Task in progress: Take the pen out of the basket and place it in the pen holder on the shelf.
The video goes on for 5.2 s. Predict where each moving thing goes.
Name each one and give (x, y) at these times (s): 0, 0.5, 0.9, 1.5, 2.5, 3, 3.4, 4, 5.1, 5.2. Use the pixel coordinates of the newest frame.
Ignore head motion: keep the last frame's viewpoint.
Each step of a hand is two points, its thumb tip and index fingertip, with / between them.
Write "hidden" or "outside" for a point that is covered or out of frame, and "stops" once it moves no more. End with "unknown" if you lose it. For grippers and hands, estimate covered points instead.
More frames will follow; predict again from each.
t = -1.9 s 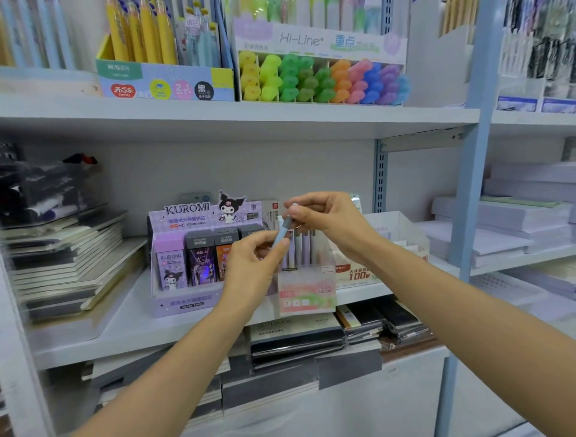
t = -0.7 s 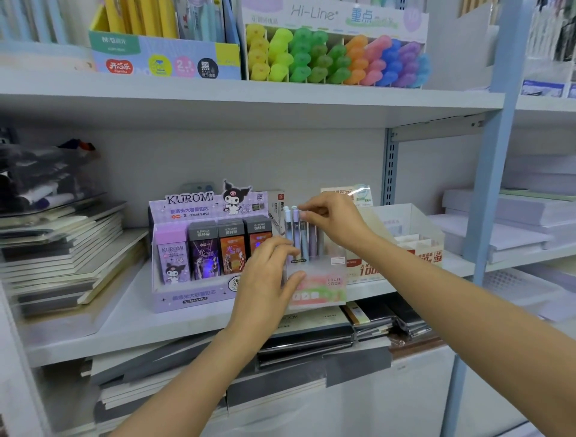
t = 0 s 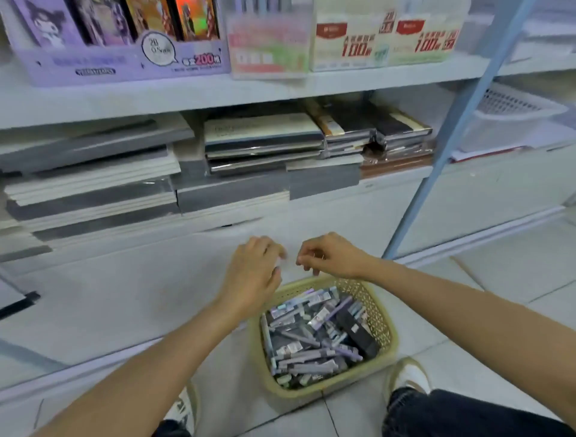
pale pink pen: hidden hidden hidden (276, 313) (278, 280) (274, 270) (274, 125) (284, 36) outside outside
grey pen: hidden hidden hidden (265, 310) (231, 254) (244, 249) (231, 100) outside outside outside
grey pen: hidden hidden hidden (260, 305) (220, 257) (239, 251) (223, 100) outside outside outside
grey pen: hidden hidden hidden (257, 302) (215, 253) (235, 249) (218, 103) outside outside outside
left hand: (276, 269)/(282, 259) (272, 361)/(267, 335) (269, 357)/(269, 335) (269, 303)/(285, 307) (243, 252)/(253, 253) (270, 259)/(270, 261) (238, 106)/(256, 133) outside outside outside
right hand: (299, 258)/(301, 263) (303, 377)/(301, 346) (304, 360)/(308, 352) (274, 324)/(274, 336) (288, 291)/(278, 289) (278, 241)/(271, 237) (283, 75)/(271, 75) outside outside outside

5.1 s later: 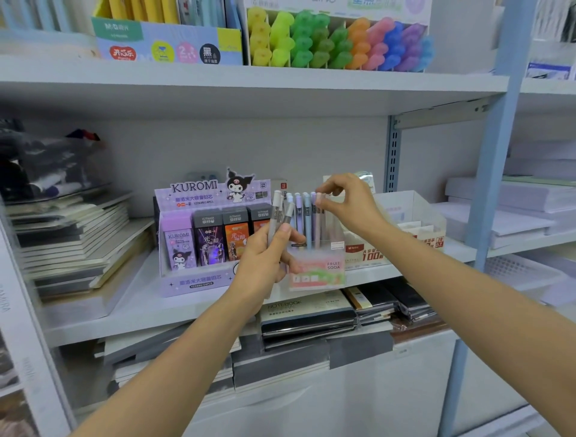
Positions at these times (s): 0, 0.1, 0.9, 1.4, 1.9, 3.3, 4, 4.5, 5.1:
grey pen: (288, 214) (289, 215) (303, 241) (341, 181) (332, 214) hidden hidden hidden hidden
grey pen: (280, 216) (281, 215) (279, 216) (278, 217) (286, 218) (325, 188) (304, 219) hidden hidden
grey pen: (274, 218) (274, 218) (280, 224) (270, 224) (275, 227) (263, 227) (264, 249) (269, 247) (308, 210)
left hand: (286, 224)/(299, 238) (287, 225)/(300, 238) (298, 223)/(319, 235) (283, 227)/(294, 232) (287, 232)/(301, 229) (267, 225)/(282, 234) (266, 239)/(281, 240) (267, 235)/(287, 235) (292, 235)/(292, 221)
right hand: (316, 197)/(319, 193) (316, 201)/(319, 196) (316, 191)/(311, 190) (356, 155)/(353, 151) (331, 195)/(330, 192) (344, 158)/(344, 158) (299, 198)/(301, 185) (296, 184)/(290, 179) (321, 182)/(313, 178)

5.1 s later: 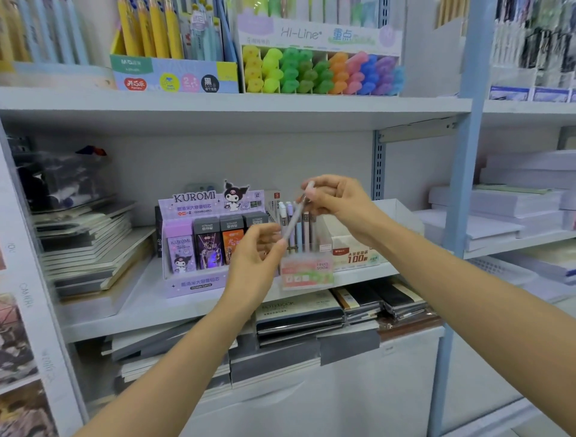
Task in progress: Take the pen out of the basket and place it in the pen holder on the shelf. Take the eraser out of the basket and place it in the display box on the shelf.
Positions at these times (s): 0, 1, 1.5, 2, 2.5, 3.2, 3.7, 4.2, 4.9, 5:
grey pen: (296, 216) (290, 227) hidden hidden hidden hidden hidden hidden hidden hidden
green-capped pencil lead case: hidden hidden hidden hidden hidden hidden hidden outside (330, 433) (332, 424)
left hand: (283, 239)/(283, 226) (285, 274)/(291, 235) (285, 388)/(295, 370) outside outside outside outside outside outside outside
right hand: (307, 192)/(301, 188) (293, 213)/(291, 205) (300, 333)/(300, 339) outside outside outside outside outside outside/(321, 436) (330, 436)/(323, 425)

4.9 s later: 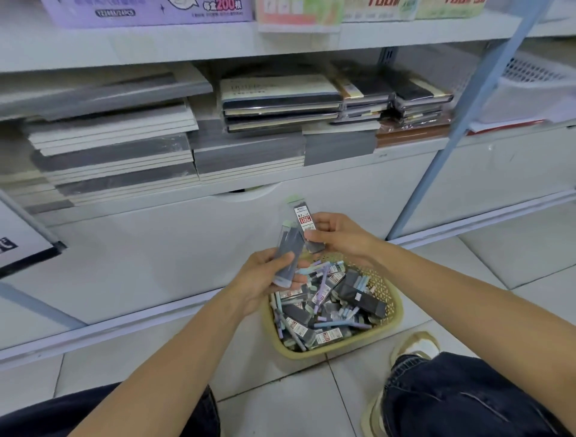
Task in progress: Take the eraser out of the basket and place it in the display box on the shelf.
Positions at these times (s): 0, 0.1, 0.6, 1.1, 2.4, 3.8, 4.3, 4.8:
green-capped pencil lead case: (285, 241) (275, 234) (256, 221) (242, 162) outside outside outside outside
green-capped pencil lead case: (307, 224) (310, 217) (313, 206) (323, 181) outside outside outside outside
green-capped pencil lead case: (289, 259) (290, 248) (285, 210) (297, 189) hidden hidden hidden hidden
left hand: (293, 251)/(299, 253) (292, 243)/(296, 244) (275, 202)/(280, 208) (282, 172)/(276, 176) outside outside outside outside
right hand: (304, 234)/(298, 227) (308, 225)/(301, 218) (310, 213)/(300, 206) (319, 185)/(298, 190) outside outside outside outside

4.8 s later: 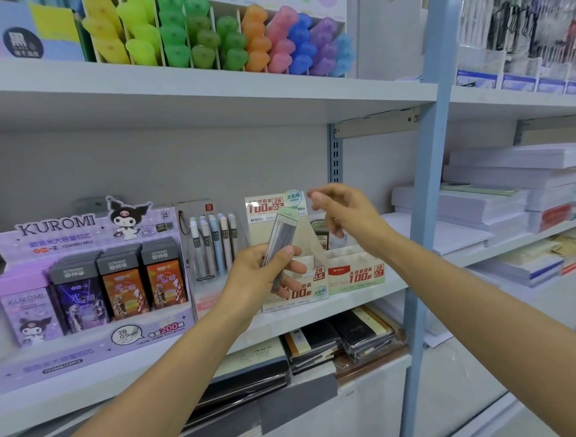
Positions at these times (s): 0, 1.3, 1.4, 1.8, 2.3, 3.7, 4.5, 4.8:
green-capped pencil lead case: (280, 245) (320, 232) stops
left hand: (291, 247)/(299, 249) (308, 294)/(315, 257) (306, 294)/(313, 256) (302, 305)/(309, 258) outside outside outside outside
right hand: (311, 197)/(307, 195) (321, 221)/(317, 213) (320, 222)/(317, 217) (324, 222)/(321, 206) outside outside outside outside

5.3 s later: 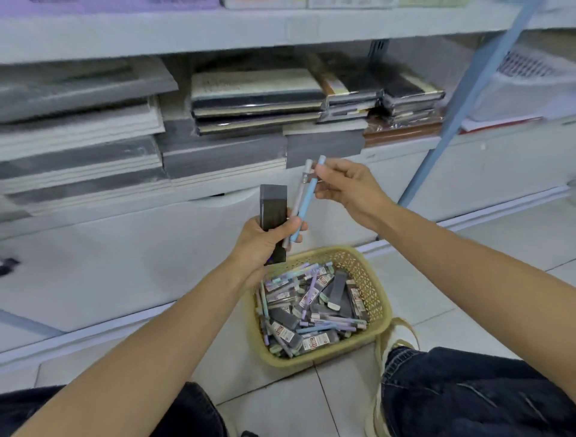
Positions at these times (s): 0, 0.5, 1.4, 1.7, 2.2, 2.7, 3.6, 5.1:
black rectangular refill box: (274, 222) (218, 29) outside outside outside outside outside outside
light blue pen: (308, 198) (311, 6) outside outside hidden hidden hidden hidden
pale pink pen: (298, 203) (288, 18) outside outside outside outside outside hidden
left hand: (298, 220)/(299, 219) (293, 60)/(286, 64) outside outside outside outside outside (134, 31)/outside
right hand: (318, 170)/(312, 171) outside outside outside outside outside outside outside

